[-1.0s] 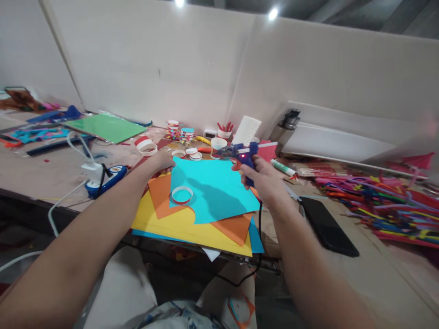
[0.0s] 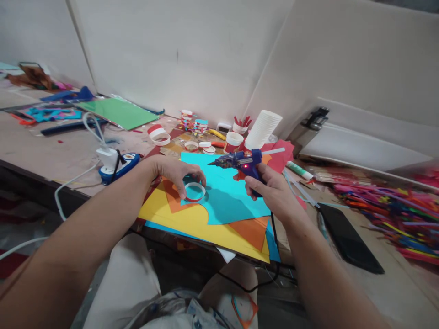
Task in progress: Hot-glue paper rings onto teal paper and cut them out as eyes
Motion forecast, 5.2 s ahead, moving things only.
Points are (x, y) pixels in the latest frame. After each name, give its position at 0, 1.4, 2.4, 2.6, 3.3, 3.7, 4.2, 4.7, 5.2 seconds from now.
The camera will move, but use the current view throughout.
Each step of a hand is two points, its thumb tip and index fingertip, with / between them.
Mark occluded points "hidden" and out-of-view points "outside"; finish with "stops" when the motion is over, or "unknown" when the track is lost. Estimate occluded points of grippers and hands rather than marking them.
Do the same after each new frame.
blue hot glue gun: (244, 162) (218, 179) (212, 182) (215, 182) (209, 182) stops
right hand: (243, 177)/(244, 174) (221, 192)/(219, 186) (217, 193)/(215, 190) (220, 193)/(218, 189) (216, 193)/(213, 186) (212, 191)/(211, 183) (221, 194)/(218, 189) stops

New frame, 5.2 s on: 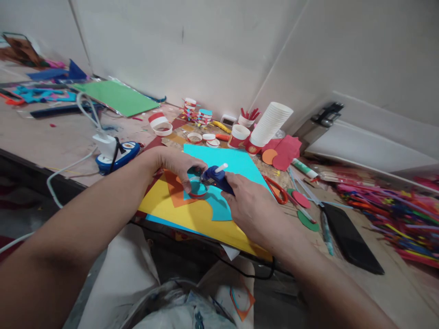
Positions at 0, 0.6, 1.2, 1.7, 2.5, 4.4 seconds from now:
blue hot glue gun: (215, 176) (218, 178) (220, 178) (212, 176) (243, 172) (270, 157)
teal paper sheet: (228, 178) (228, 178) (228, 178) (228, 178) (228, 178) (214, 175)
left hand: (187, 193)/(204, 178) (187, 193)/(205, 178) (187, 192)/(204, 177) (188, 192)/(204, 177) (201, 163)/(202, 160) (196, 161)/(183, 158)
right hand: (225, 190)/(221, 185) (230, 191)/(225, 183) (230, 191)/(226, 183) (223, 189)/(218, 181) (244, 186)/(241, 177) (267, 170)/(264, 169)

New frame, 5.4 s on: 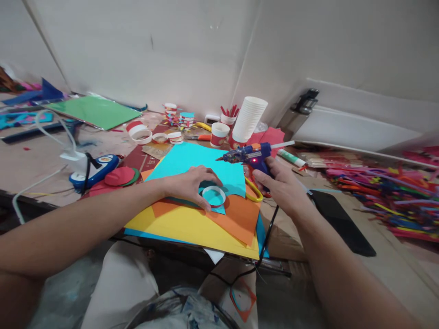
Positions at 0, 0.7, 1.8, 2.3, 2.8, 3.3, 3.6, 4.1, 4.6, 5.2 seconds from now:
blue hot glue gun: (252, 156) (242, 180) (235, 185) (230, 186) (236, 187) (230, 186) (234, 187) (230, 186) (234, 187) (230, 186)
right hand: (251, 170)/(250, 169) (250, 191)/(248, 193) (247, 198)/(245, 197) (240, 197)/(239, 197) (248, 200)/(244, 199) (242, 199)/(240, 195) (246, 200)/(242, 196) (242, 198)/(240, 195) (245, 200)/(242, 195) (240, 198)/(240, 195)

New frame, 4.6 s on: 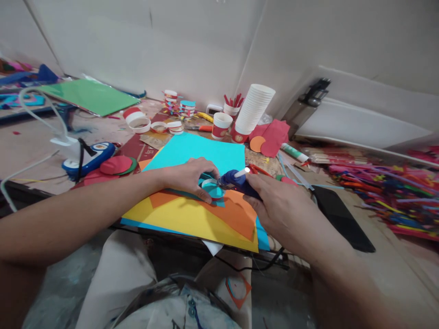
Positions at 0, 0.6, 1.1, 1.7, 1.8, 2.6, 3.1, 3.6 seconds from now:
blue hot glue gun: (236, 180) (232, 179) (229, 178) (229, 179) (229, 178) (229, 179) (237, 178) (251, 170)
left hand: (213, 205)/(218, 182) (215, 204)/(217, 182) (213, 204)/(217, 181) (213, 205)/(217, 181) (214, 205)/(217, 181) (213, 205)/(216, 182) (211, 204)/(218, 181) (208, 177)/(213, 167)
right hand: (247, 194)/(244, 188) (242, 191)/(241, 188) (240, 192)/(240, 189) (241, 191)/(239, 188) (239, 192)/(238, 188) (240, 192)/(237, 188) (247, 191)/(244, 186) (254, 182)/(248, 176)

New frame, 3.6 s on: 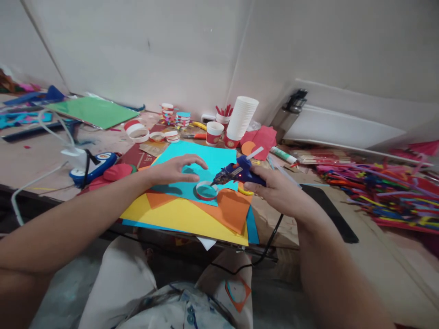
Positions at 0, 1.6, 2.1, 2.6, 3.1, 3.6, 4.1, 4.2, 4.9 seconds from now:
blue hot glue gun: (239, 171) (244, 164) (243, 165) (243, 163) (241, 165) (240, 164) (250, 153) stops
teal paper sheet: (194, 172) (199, 173) (198, 173) (199, 182) (199, 192) (199, 199) (185, 190) stops
red and white paper ring: (206, 190) (206, 190) (206, 190) (206, 190) (206, 190) (206, 190) (206, 190) (206, 190) (220, 183)
left hand: (202, 179)/(206, 171) (208, 159)/(206, 146) (207, 160)/(205, 142) unknown
right hand: (242, 182)/(238, 177) (246, 175)/(242, 168) (245, 175)/(244, 171) (246, 173)/(246, 170) (244, 173)/(244, 170) (243, 174)/(245, 174) unknown

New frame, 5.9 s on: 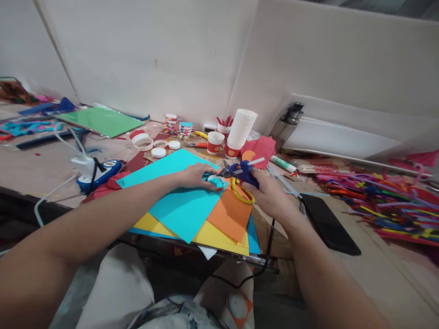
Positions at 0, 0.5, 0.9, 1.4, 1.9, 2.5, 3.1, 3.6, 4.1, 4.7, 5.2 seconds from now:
blue hot glue gun: (240, 172) (232, 175) (230, 175) (234, 176) (227, 175) (233, 176) (225, 174) (231, 176) (242, 171) stops
left hand: (219, 190)/(220, 176) (218, 190)/(220, 177) (217, 190)/(220, 178) (217, 190)/(219, 177) (216, 190)/(219, 177) (216, 190)/(219, 177) (216, 190)/(218, 178) (216, 190)/(219, 177) (215, 178)/(216, 169) (205, 171)/(211, 162) (205, 171)/(211, 161)
right hand: (244, 182)/(240, 171) (237, 183)/(235, 179) (237, 184)/(235, 180) (242, 185)/(240, 180) (234, 183)/(231, 172) (243, 186)/(240, 178) (232, 184)/(230, 171) (239, 188)/(236, 175) (247, 182)/(243, 174) stops

